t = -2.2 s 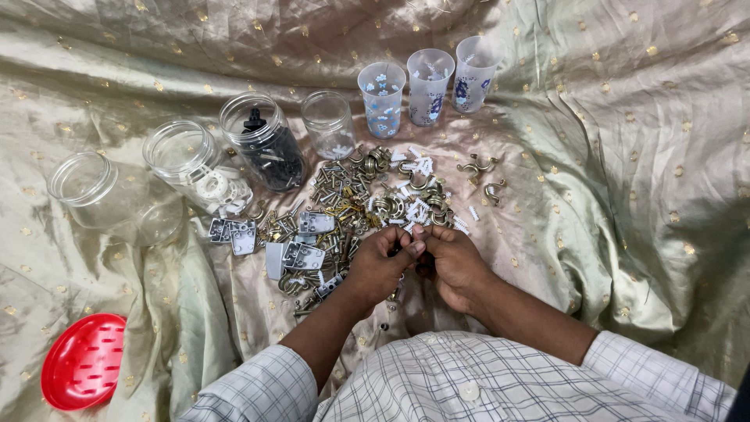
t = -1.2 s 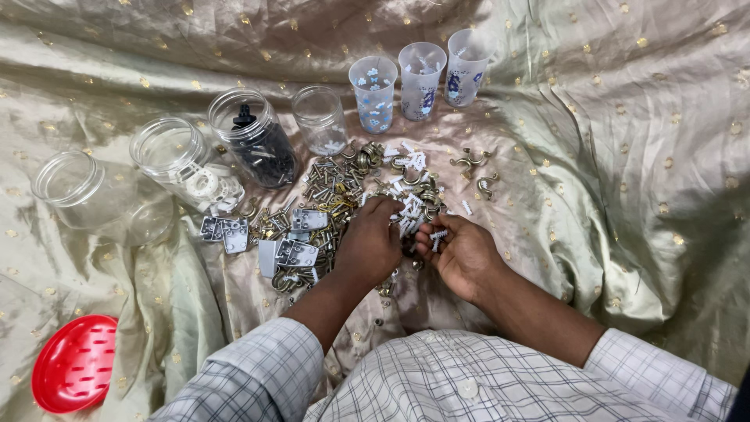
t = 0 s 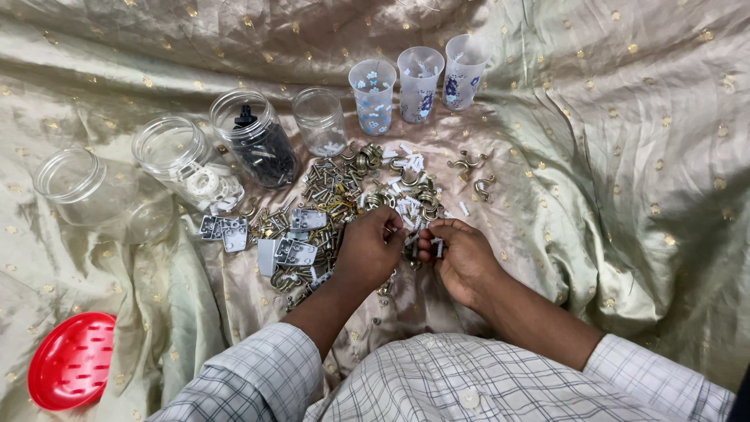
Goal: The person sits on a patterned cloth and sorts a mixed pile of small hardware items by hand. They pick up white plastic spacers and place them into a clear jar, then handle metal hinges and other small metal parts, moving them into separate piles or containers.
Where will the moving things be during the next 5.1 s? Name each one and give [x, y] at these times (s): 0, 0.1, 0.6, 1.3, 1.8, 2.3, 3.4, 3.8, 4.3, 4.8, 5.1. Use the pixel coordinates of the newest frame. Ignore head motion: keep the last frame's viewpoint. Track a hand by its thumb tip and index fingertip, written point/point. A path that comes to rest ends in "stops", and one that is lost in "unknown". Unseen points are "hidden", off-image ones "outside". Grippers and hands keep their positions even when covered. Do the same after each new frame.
handful of white plastic spacers: [438, 246] [437, 248] [434, 248] [432, 245] [420, 238] [424, 238] [422, 235] [431, 235] [428, 210] [383, 198] [328, 197]
left hand: [403, 233]/[397, 227] [407, 231]/[401, 226] [410, 235]/[411, 232] [413, 232]/[410, 233] [404, 234]/[399, 229] [392, 230]/[388, 217] [396, 230]/[402, 234] [396, 223]/[402, 223] [405, 210]/[406, 208] [372, 219]/[378, 214] [324, 209]/[323, 200]
right hand: [434, 229]/[431, 227] [430, 230]/[427, 228] [425, 228]/[423, 228] [428, 222]/[427, 223] [425, 226]/[420, 226] [425, 222]/[419, 224] [429, 219]/[424, 223] [437, 215]/[426, 220] [414, 218]/[410, 213] [393, 199]/[392, 199] [336, 195]/[337, 194]

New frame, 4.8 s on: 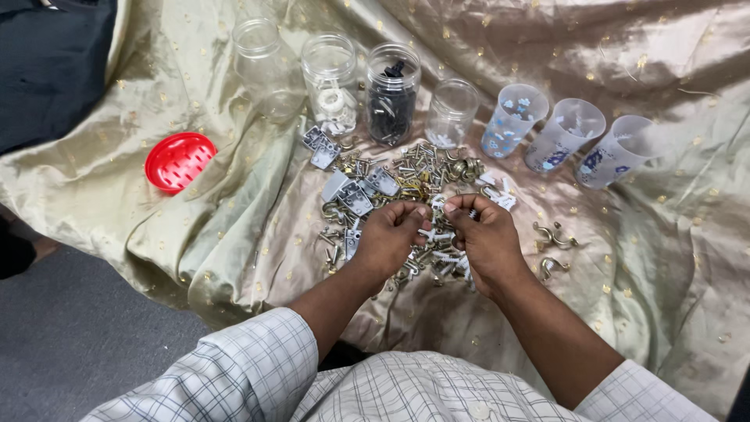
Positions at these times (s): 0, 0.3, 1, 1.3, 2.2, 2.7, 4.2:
small clear jar: [451, 114] [451, 114] [451, 114] [404, 31] [394, 108] [393, 132] [412, 143]
handful of white plastic spacers: [441, 204] [405, 176] [418, 78] [426, 74] [417, 115] [401, 160] [416, 173]
left hand: [421, 214]/[429, 215] [390, 181]/[395, 175] [398, 60]/[402, 5] [400, 67]/[399, 18] [397, 144]/[387, 80] [403, 168]/[384, 91] [428, 192]/[398, 101]
right hand: [448, 210]/[448, 210] [407, 174]/[408, 174] [420, 66]/[419, 66] [427, 59]/[429, 58] [412, 102]/[416, 96] [419, 132]/[424, 122] [472, 144]/[481, 132]

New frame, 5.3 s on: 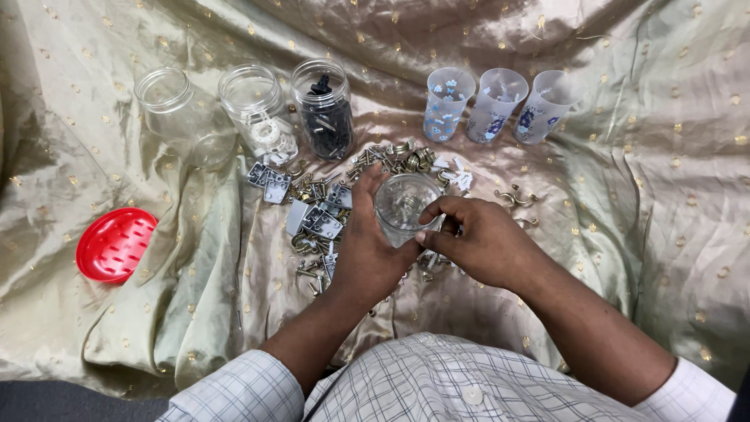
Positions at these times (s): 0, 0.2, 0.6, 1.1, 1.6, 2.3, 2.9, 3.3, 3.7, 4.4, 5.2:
small clear jar: [408, 206] [396, 193] [387, 110] [400, 82] [395, 126] stops
white plastic ring: hidden hidden hidden hidden [398, 203] [398, 203] [398, 203] [401, 216] [405, 229] [372, 199] [282, 116]
clear jar of white plastic parts: [260, 115] [260, 115] [260, 115] [260, 115] [260, 115] [260, 115] [260, 115] [260, 115] [260, 115] [260, 115] [217, 125]
left hand: [425, 237]/[374, 166] [412, 226]/[360, 157] [383, 188]/[343, 131] [372, 183]/[350, 139] [379, 215]/[378, 190] [358, 264]/[356, 229] [366, 251]/[364, 220] [392, 242]/[401, 222] [393, 233]/[392, 219] [291, 189]/[272, 168] [242, 167]/[215, 132]
right hand: [423, 239]/[425, 228] [415, 219]/[423, 211] [399, 145]/[403, 130] [398, 116]/[406, 83] [438, 205]/[427, 191] [431, 234]/[426, 202] [439, 243]/[437, 226] [445, 247]/[448, 228] [414, 242]/[417, 225] [372, 202]/[376, 195] [274, 132]/[283, 119]

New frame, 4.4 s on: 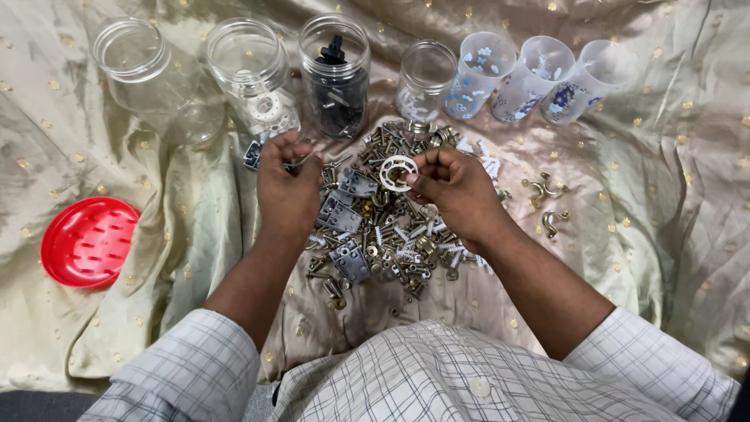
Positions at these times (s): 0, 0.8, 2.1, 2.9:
white plastic ring: [398, 173] [310, 79] hidden hidden
left hand: [318, 161]/[297, 137] [273, 136]/[243, 95] [315, 213]/[314, 191] [334, 255]/[324, 211]
right hand: [407, 178]/[410, 170] [315, 98]/[322, 83] [392, 208]/[389, 198] [441, 248]/[431, 231]

